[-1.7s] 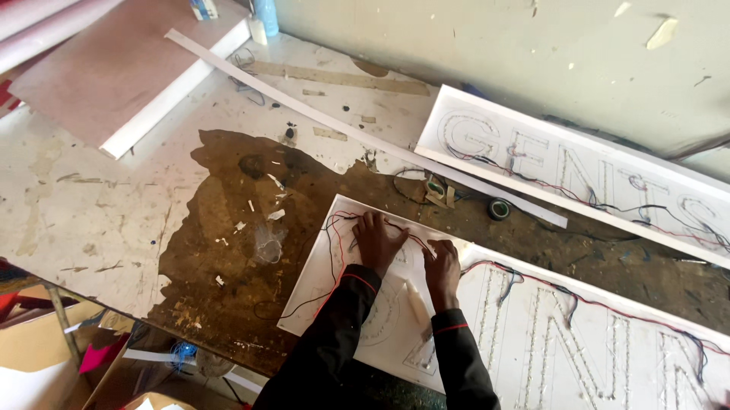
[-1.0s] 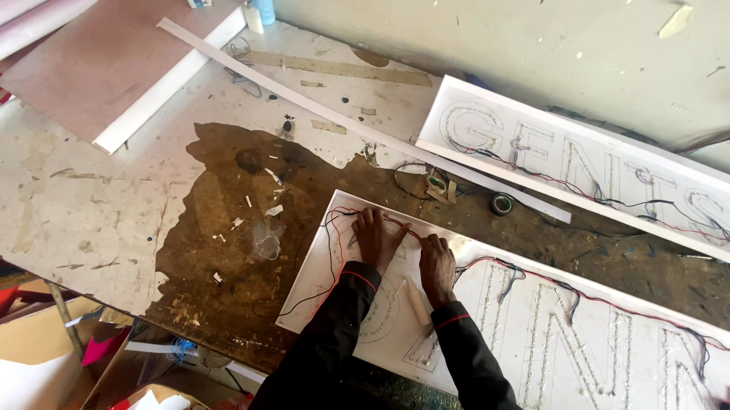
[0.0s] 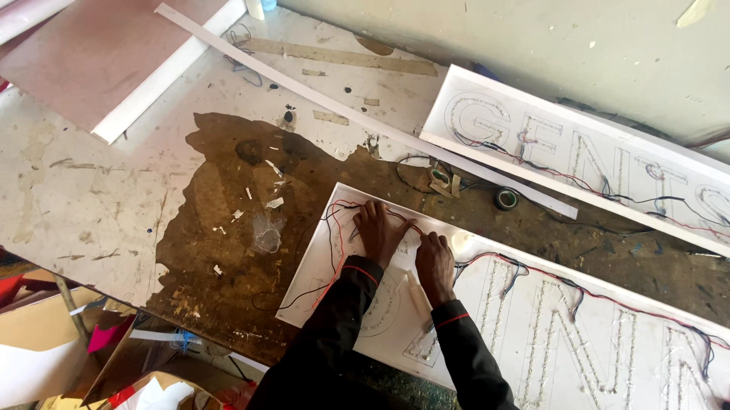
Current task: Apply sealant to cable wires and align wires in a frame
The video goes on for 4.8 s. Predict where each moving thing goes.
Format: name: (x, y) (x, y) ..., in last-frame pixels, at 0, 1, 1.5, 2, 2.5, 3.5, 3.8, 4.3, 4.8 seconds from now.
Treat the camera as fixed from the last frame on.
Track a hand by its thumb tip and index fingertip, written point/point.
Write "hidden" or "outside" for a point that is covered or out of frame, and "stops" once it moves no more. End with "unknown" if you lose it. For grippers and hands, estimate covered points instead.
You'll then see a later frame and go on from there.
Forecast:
red and black cable wires: (414, 225) (417, 225) (418, 224) (418, 226) (416, 225) (391, 208) stops
left hand: (422, 226)/(386, 211) (424, 225)/(387, 211) (423, 222)/(388, 210) (423, 224)/(389, 211) (423, 226)/(387, 212) (373, 218)/(375, 201) (380, 222)/(368, 212) (376, 226)/(367, 212) (371, 225)/(361, 212)
right hand: (424, 246)/(421, 239) (420, 239)/(421, 241) (421, 243)/(424, 236) (422, 244)/(425, 234) (418, 247)/(424, 234) (392, 212)/(394, 214) (390, 214)/(393, 215) (386, 213)/(389, 212) (384, 214)/(387, 209)

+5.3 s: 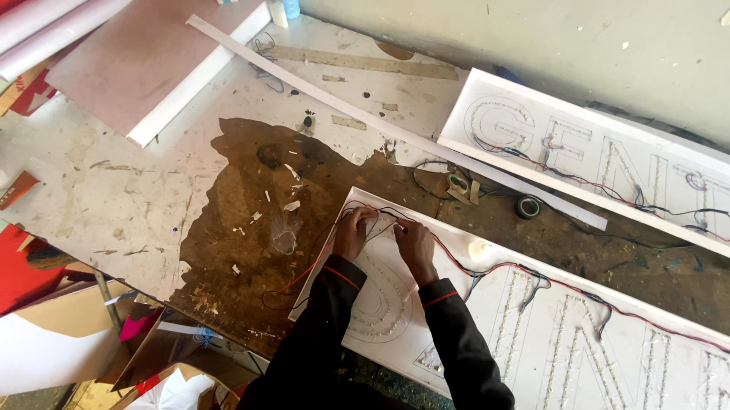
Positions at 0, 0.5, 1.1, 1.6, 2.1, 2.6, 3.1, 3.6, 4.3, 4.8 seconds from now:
red and black cable wires: (404, 218) (402, 220) (396, 222) (399, 220) (397, 219) (392, 215) (386, 213) stops
left hand: (366, 220)/(374, 212) (362, 229)/(360, 215) (370, 217)/(360, 215) (376, 224)/(372, 218) (377, 216)/(376, 214) (373, 215)/(371, 210) (366, 214)/(370, 210) (367, 216)/(368, 210) (365, 220)/(373, 214) (365, 210)/(371, 204)
right hand: (394, 225)/(394, 221) (385, 232)/(392, 220) (393, 229)/(392, 222) (393, 230)/(392, 224) (393, 228)/(391, 220) (385, 218)/(384, 217) (384, 213)/(380, 211) (385, 212)/(386, 214) (385, 208)/(384, 209) (384, 208)/(381, 208)

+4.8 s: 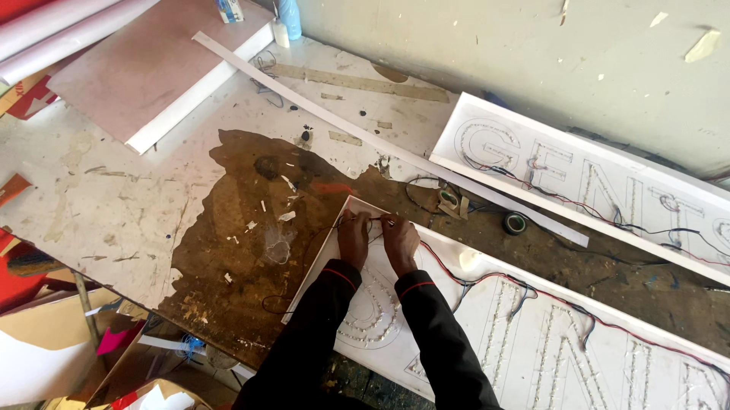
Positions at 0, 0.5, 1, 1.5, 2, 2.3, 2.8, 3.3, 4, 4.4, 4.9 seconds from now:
red and black cable wires: (381, 219) (382, 217) (393, 223) (405, 226) (400, 226) (385, 218) stops
squat white sealant bottle: (469, 260) (469, 260) (469, 260) (469, 260) (464, 253) (398, 234) (391, 229) (394, 226) (389, 215) stops
left hand: (365, 218)/(371, 212) (375, 212)/(371, 212) (383, 214)/(377, 214) (382, 215)/(378, 213) (378, 215)/(376, 212) (374, 218)/(374, 214) stops
right hand: (383, 217)/(381, 217) (382, 222)/(378, 220) (380, 245)/(385, 228) (445, 261)/(453, 267) (451, 246)/(466, 246) (390, 231)/(405, 230) (386, 225)/(399, 225) (387, 221)/(400, 219) (379, 210)/(393, 206) (380, 210)/(390, 205) (381, 206)/(392, 195)

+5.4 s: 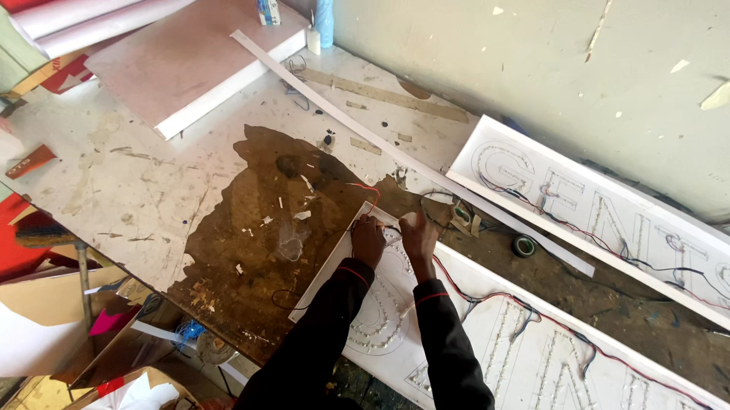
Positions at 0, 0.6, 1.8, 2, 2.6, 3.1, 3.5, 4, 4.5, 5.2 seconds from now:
red and black cable wires: (390, 228) (390, 227) (409, 241) (405, 241) (403, 239) (385, 232) stops
squat white sealant bottle: (408, 221) (406, 222) (455, 279) (455, 288) (447, 291) stops
slim beige spray bottle: (422, 329) (422, 329) (422, 329) (422, 329) (417, 283) (398, 235) (400, 233) (404, 231) (405, 261) hidden
right hand: (400, 216)/(411, 204) (398, 219)/(408, 210) (444, 285)/(462, 273) (443, 289)/(472, 279) (402, 286)/(412, 289) (387, 222)/(395, 232) (395, 222)/(399, 230) (401, 225)/(401, 240) (402, 267)/(403, 256) (393, 246)/(395, 235)

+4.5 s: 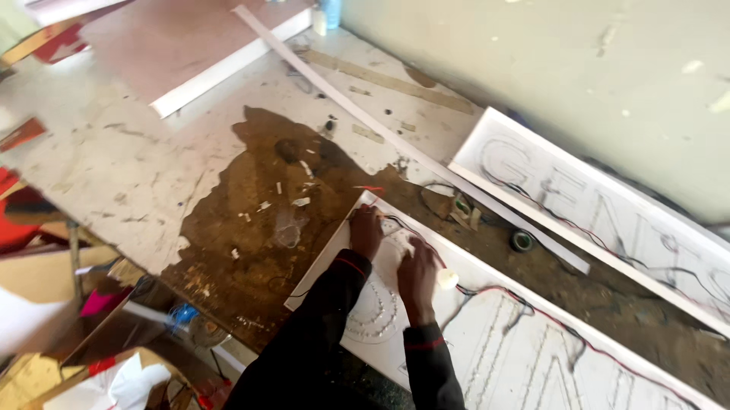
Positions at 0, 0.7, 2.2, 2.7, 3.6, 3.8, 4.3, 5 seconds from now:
slim beige spray bottle: (408, 248) hidden hidden hidden (414, 284) stops
left hand: (382, 219)/(381, 218) (383, 218)/(382, 217) (386, 216)/(387, 215) (387, 215)/(386, 215) (369, 243)/(376, 229) (376, 243)/(373, 236) (381, 242)/(380, 237) (381, 245)/(387, 242)
right hand: (407, 253)/(408, 243) (397, 233)/(400, 222) (401, 235)/(403, 220) (400, 235)/(402, 220) (389, 266)/(382, 261) (385, 277)/(377, 275) (381, 284)/(371, 289) (379, 285)/(369, 288)

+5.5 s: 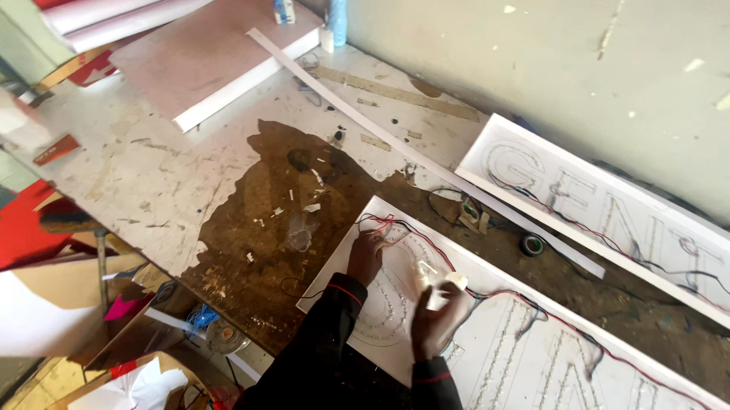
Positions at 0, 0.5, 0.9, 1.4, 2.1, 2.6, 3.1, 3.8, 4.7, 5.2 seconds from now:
squat white sealant bottle: (456, 280) (472, 272) (423, 246) (413, 246) (411, 245) (408, 242) (461, 272) (466, 279) stops
slim beige spray bottle: (424, 281) (424, 281) (424, 281) (424, 281) (424, 281) (424, 281) (424, 281) (418, 254) (418, 262) (412, 296)
right hand: (431, 286)/(434, 281) (456, 264)/(476, 270) (414, 244)/(430, 245) (404, 242)/(415, 243) (402, 243)/(412, 243) (400, 240)/(411, 240) (456, 272)/(472, 271) (410, 248)/(410, 268) (407, 259)/(422, 267) (432, 266)/(428, 254)

